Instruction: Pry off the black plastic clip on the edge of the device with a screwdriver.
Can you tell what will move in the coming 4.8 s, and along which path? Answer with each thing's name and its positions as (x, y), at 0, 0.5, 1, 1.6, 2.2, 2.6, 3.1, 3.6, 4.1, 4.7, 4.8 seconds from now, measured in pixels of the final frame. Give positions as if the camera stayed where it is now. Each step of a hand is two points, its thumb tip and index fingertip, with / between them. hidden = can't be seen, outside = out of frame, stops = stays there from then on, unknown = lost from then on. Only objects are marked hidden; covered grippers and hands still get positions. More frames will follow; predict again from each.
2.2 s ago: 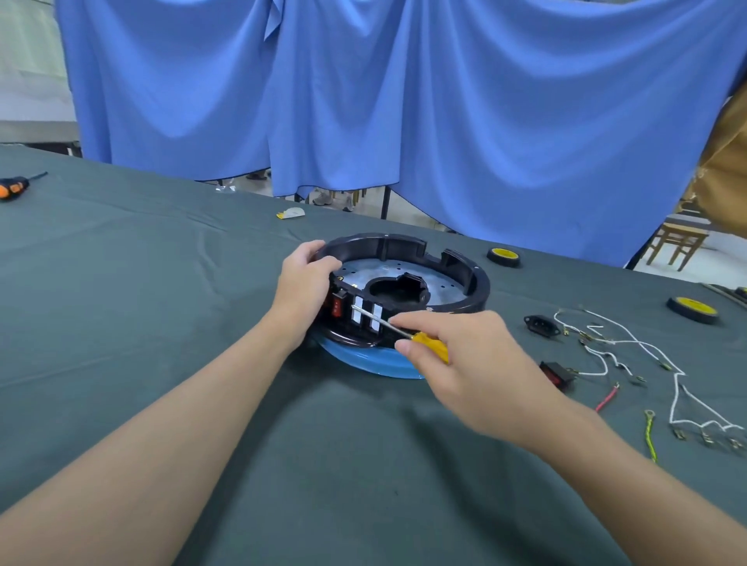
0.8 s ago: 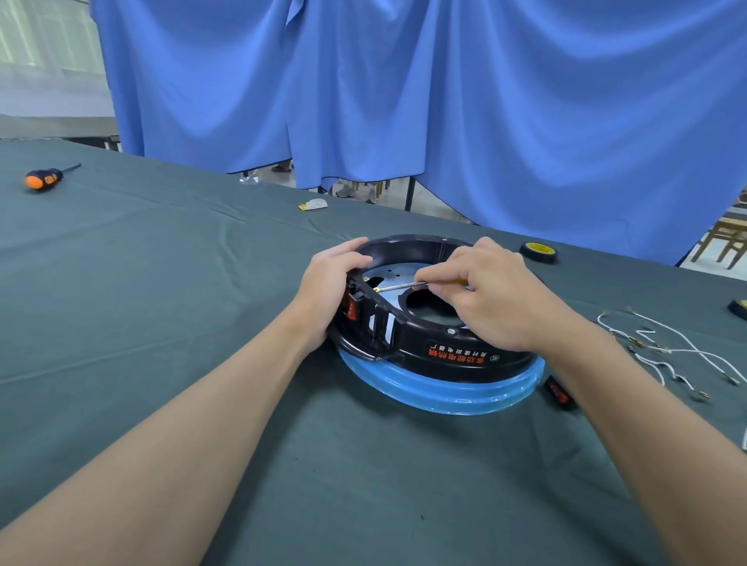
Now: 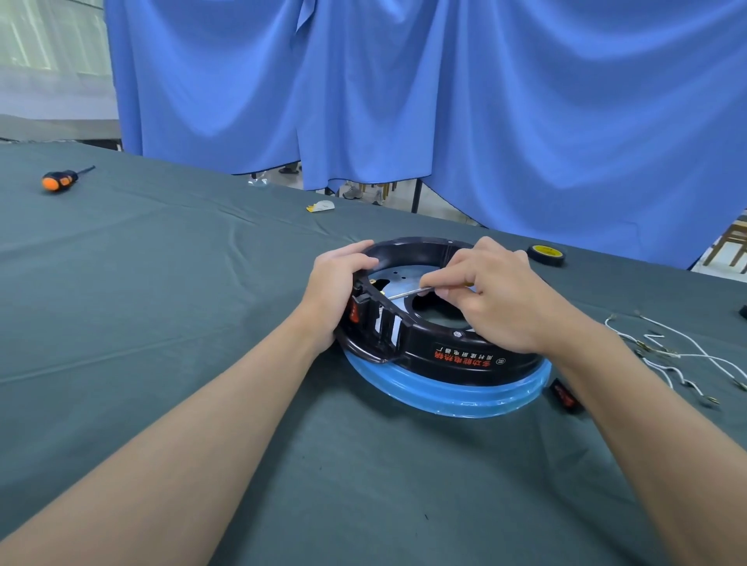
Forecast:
yellow-handled screwdriver: (434, 288) (474, 276) (429, 363) (425, 367) (436, 366) (419, 361) (437, 348) (379, 349) (322, 356) (599, 410) (651, 414)
black clip with red rocker switch: (356, 310) (356, 310) (356, 310) (356, 310) (356, 310) (354, 306) (317, 374) (317, 374) (303, 377) (543, 406) (585, 404)
left hand: (373, 264)/(382, 241) (373, 263)/(381, 239) (376, 265)/(379, 243) (377, 266)/(382, 244) (380, 266)/(384, 243) (378, 265)/(381, 245) (381, 266)/(383, 245) (366, 256)/(384, 257) (346, 255)/(355, 253) (378, 255)/(388, 246) (378, 257)/(392, 249)
right hand: (440, 274)/(409, 287) (483, 273)/(474, 295) (408, 352)/(425, 362) (408, 369)/(427, 381) (423, 360)/(443, 374) (444, 320)/(456, 378) (449, 331)/(428, 362) (362, 353)/(361, 322) (289, 375)/(317, 373) (523, 430)/(544, 412) (576, 427)/(603, 415)

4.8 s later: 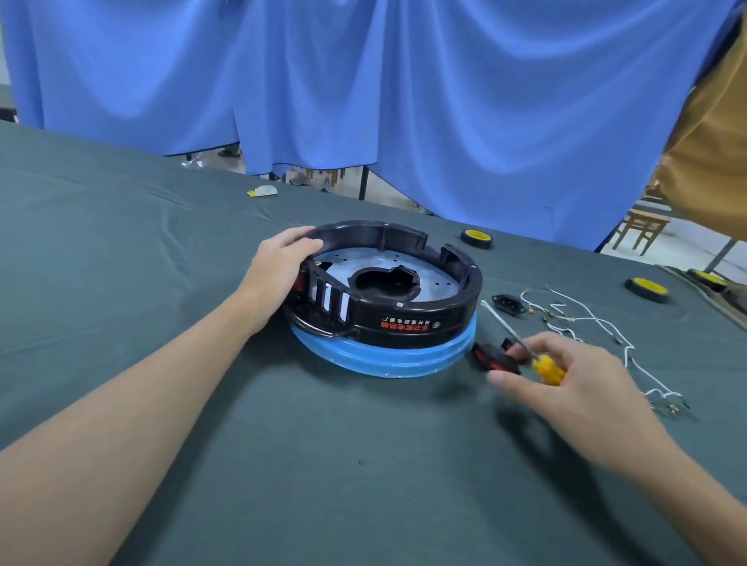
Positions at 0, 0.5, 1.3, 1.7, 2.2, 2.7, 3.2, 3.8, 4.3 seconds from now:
round black and blue cooker base: (383, 296) (387, 297) (379, 306) (373, 307) (373, 309) (375, 310) (368, 311) (361, 285) (368, 292)
yellow-handled screwdriver: (542, 363) (532, 386) (421, 249) (363, 253) (353, 261) (353, 263) (361, 258) (417, 219) (380, 317)
black clip with red rocker switch: (494, 359) (508, 381) stops
left hand: (320, 240)/(333, 232) (320, 242)/(334, 234) (310, 256)/(328, 240) (306, 248)/(323, 233) (306, 248)/(324, 234) (307, 247)/(326, 235) (305, 249)/(323, 235) (293, 241)/(307, 226) (294, 243)/(297, 233)
right hand: (488, 379)/(508, 367) (487, 381)/(522, 377) (416, 248)/(398, 240) (367, 243)/(345, 251) (355, 248)/(332, 258) (355, 248)/(329, 261) (367, 247)/(347, 253) (427, 223)/(419, 226) (390, 342)/(378, 321)

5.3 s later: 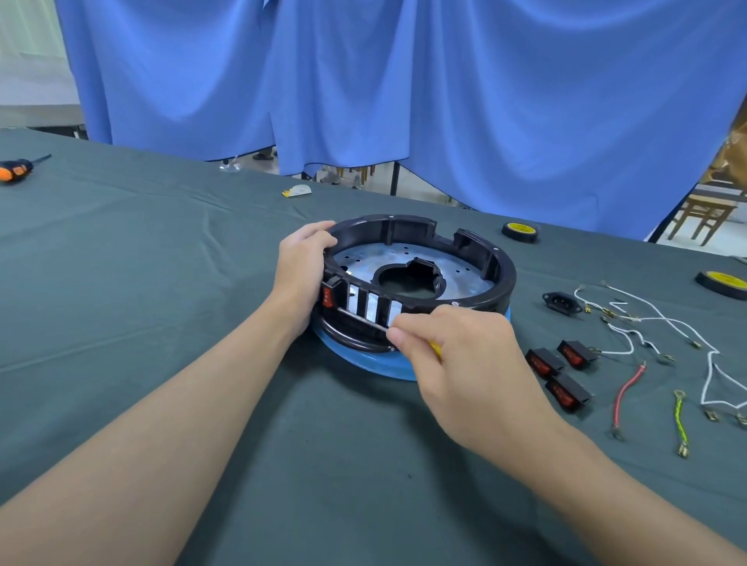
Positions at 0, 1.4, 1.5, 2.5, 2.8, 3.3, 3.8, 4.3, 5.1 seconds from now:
yellow-handled screwdriver: (411, 337) (407, 339) (408, 343) (407, 334) (413, 334) (384, 334) (417, 317) (325, 354) (408, 368)
black clip with red rocker switch: (331, 294) (331, 294) (331, 294) (329, 294) (335, 294) (325, 301) (289, 357) (289, 357) (362, 386)
right hand: (394, 325)/(432, 362) (398, 323)/(423, 344) (389, 325)/(416, 348) (426, 304)/(436, 358) (429, 307)/(434, 369) (394, 322)/(409, 360) (432, 314)/(418, 328) (293, 379)/(296, 349) (346, 404)/(340, 364)

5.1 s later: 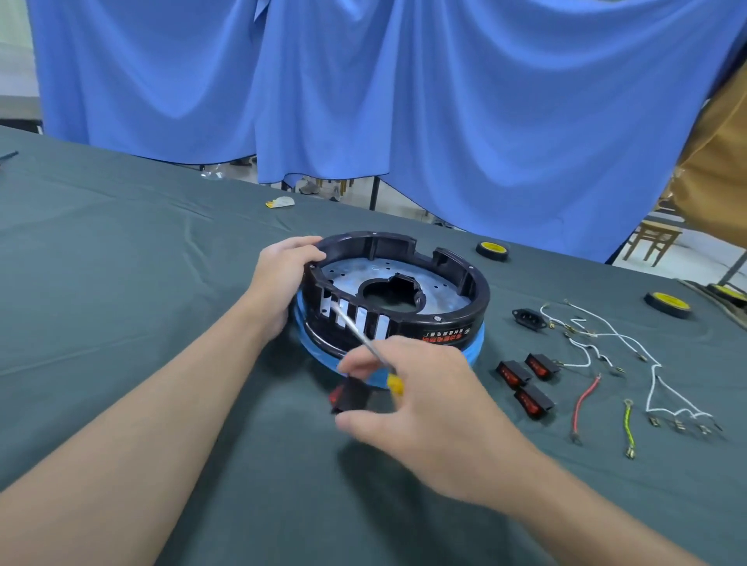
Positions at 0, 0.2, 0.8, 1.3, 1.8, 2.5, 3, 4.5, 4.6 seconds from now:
round black and blue cooker base: (391, 306) (390, 309) (384, 306) (386, 307) (387, 308) (388, 309) (386, 309) (395, 291) (412, 278)
yellow-handled screwdriver: (392, 378) (543, 374) (596, 381) (636, 393) (615, 399) (623, 396) (595, 389) (467, 289) (489, 262)
black clip with red rocker switch: (349, 396) (500, 382) (555, 379) (603, 404) (564, 399) (559, 397) hidden hidden (575, 394)
short red wire: (580, 404) (580, 404) (580, 404) (615, 439) (609, 434) stops
left hand: (321, 260)/(331, 243) (318, 260)/(330, 244) (318, 258)/(332, 243) (321, 259)/(335, 243) (321, 259)/(334, 242) (320, 259)/(333, 243) (317, 259)/(331, 243) (339, 220)/(348, 209) (394, 223)/(388, 193)
right hand: (335, 413)/(330, 375) (484, 406)/(483, 383) (547, 390)/(542, 375) (604, 412)/(594, 408) (583, 407)/(560, 381) (588, 408)/(569, 399) (544, 387)/(540, 384) (420, 284)/(447, 302) (444, 253)/(465, 276)

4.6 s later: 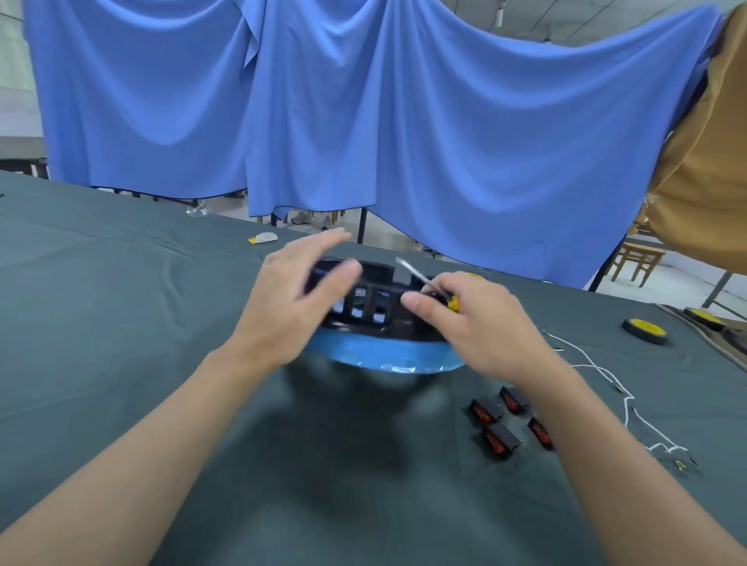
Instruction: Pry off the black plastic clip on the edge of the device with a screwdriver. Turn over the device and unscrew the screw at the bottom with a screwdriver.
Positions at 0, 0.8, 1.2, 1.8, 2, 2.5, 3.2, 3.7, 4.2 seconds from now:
round black and blue cooker base: (376, 317) (398, 264) (363, 262) (359, 311) (355, 344) (355, 345) (341, 376) stops
yellow-handled screwdriver: (451, 300) (543, 267) (487, 321) (476, 301) (474, 318) (475, 343) (485, 297) (482, 274) (464, 291)
left hand: (354, 265)/(351, 235) (352, 270)/(336, 227) (298, 197)/(284, 239) (271, 275)/(268, 274) (284, 282)/(291, 276) (351, 307)/(358, 296) (418, 370)/(437, 330) (418, 386)/(434, 346) (420, 388)/(433, 350)
right hand: (406, 292)/(429, 313) (521, 235)/(503, 255) (458, 287)/(462, 287) (472, 313)/(476, 330) (464, 326)/(465, 347) (453, 350)/(463, 356) (492, 305)/(479, 304) (471, 239)/(487, 231) (451, 258)/(460, 247)

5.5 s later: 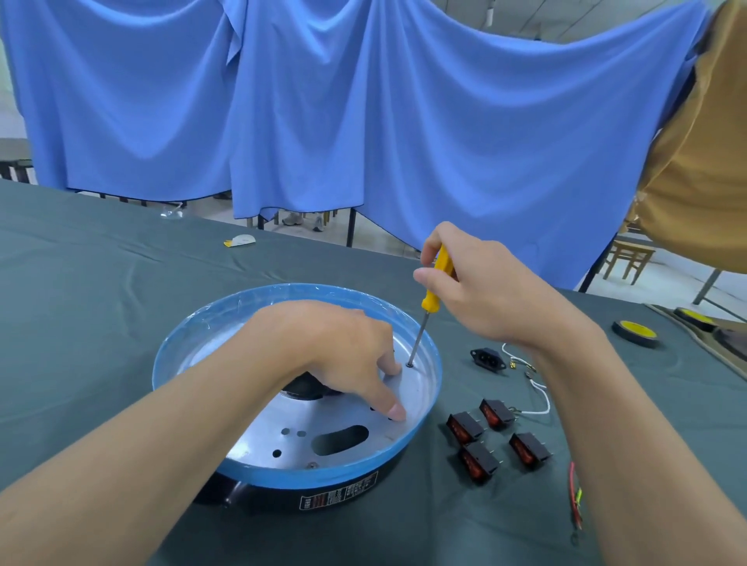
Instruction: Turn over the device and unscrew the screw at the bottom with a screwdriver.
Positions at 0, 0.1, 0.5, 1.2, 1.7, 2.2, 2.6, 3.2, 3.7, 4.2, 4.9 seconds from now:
left hand: (409, 415)/(394, 381) (409, 414)/(399, 377) (402, 413)/(408, 366) (401, 413)/(407, 367) (401, 413)/(407, 365) (402, 411)/(407, 365) (403, 410)/(407, 364) (403, 410)/(407, 364) (403, 411)/(407, 364) (408, 407)/(403, 372) (395, 384)/(404, 369)
right hand: (418, 265)/(428, 266) (420, 264)/(429, 268) (418, 263)/(427, 264) (436, 270)/(437, 274) (427, 269)/(436, 272) (428, 273)/(426, 272) (426, 273)/(431, 266) (424, 272)/(432, 267) (420, 277)/(419, 263) (424, 273)/(424, 254) (413, 251)/(446, 274)

